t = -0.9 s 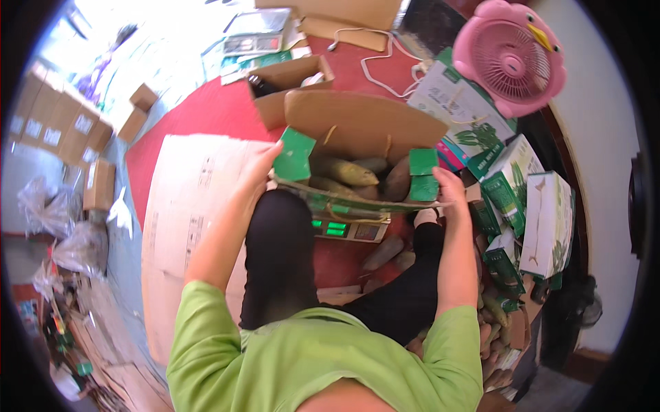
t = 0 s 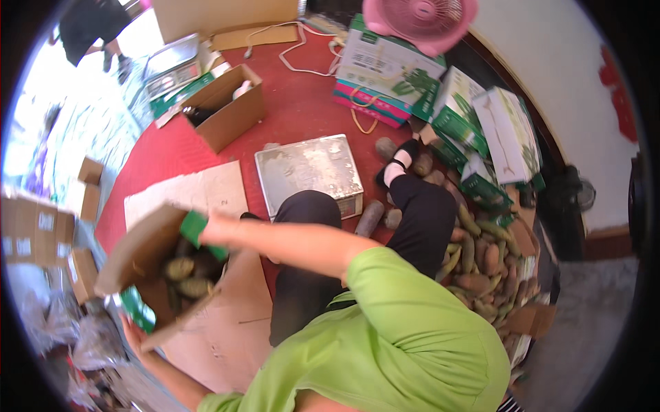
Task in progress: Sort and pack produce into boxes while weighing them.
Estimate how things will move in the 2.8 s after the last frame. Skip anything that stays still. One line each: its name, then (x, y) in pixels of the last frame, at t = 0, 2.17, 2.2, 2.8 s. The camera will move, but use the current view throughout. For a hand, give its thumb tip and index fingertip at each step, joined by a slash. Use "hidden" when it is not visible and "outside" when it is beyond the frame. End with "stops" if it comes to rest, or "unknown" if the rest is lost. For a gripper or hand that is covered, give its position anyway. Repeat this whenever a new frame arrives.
left hand: (119, 313)/(132, 305) (306, 187)/(306, 178) stops
right hand: (202, 242)/(207, 230) (465, 136)/(474, 128) (464, 137)/(473, 128) (522, 158)/(513, 157)

